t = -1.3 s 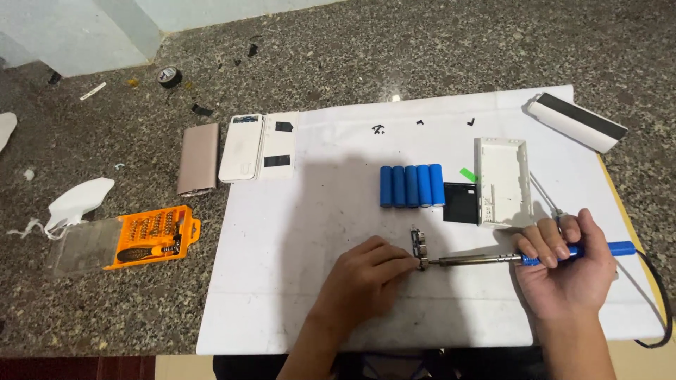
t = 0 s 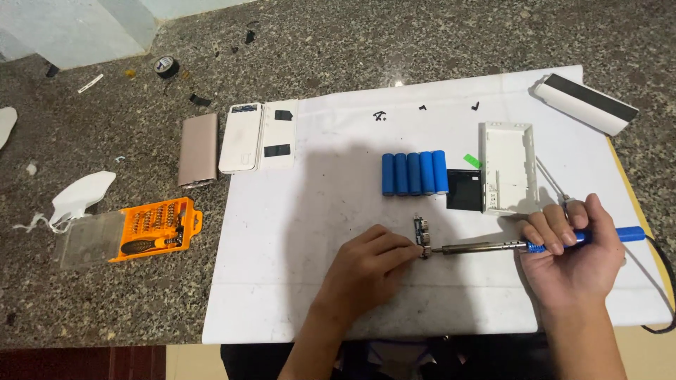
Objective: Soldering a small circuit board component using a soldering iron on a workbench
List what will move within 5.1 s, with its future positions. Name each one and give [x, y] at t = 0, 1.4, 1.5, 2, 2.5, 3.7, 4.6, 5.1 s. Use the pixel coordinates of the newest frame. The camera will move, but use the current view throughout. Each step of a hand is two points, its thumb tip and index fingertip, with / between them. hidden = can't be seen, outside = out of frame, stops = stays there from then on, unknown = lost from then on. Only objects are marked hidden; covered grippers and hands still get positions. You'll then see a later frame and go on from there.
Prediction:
right hand: [588, 197]/[581, 228] [587, 196]/[581, 227] [588, 198]/[582, 228] [586, 197]/[581, 228] [586, 197]/[580, 227] [587, 197]/[581, 229] [576, 190]/[570, 221] [588, 188]/[581, 220]

